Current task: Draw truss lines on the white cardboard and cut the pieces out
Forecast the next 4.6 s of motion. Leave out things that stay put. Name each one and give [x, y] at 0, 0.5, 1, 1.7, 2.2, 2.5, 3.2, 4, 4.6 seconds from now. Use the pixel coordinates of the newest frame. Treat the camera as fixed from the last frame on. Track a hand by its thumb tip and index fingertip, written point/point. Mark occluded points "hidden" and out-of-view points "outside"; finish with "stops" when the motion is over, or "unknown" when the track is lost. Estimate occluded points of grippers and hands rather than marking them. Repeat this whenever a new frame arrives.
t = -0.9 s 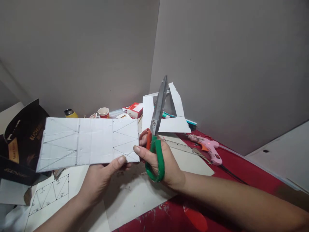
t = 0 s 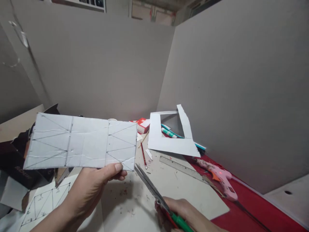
white cardboard strip with drawn truss lines: [84, 142] [91, 142] [93, 140] [94, 142] [93, 142] [95, 141] [96, 142] [101, 141] [101, 140]
scissors with green and red handles: [161, 202] [155, 200] [157, 202] stops
left hand: [120, 163]/[120, 175] [123, 163]/[123, 171] [125, 164]/[124, 177] [125, 164]/[125, 171] [127, 165]/[127, 171] [126, 165]/[125, 173] [127, 166]/[127, 169] [127, 162]/[128, 165] [127, 162]/[128, 170]
right hand: [171, 230]/[164, 229] [164, 229]/[162, 225] outside/[162, 230] [164, 229]/[157, 228] outside/[160, 227] outside/[162, 227] [159, 225]/[167, 228] [158, 215]/[168, 225] [158, 219]/[169, 227]

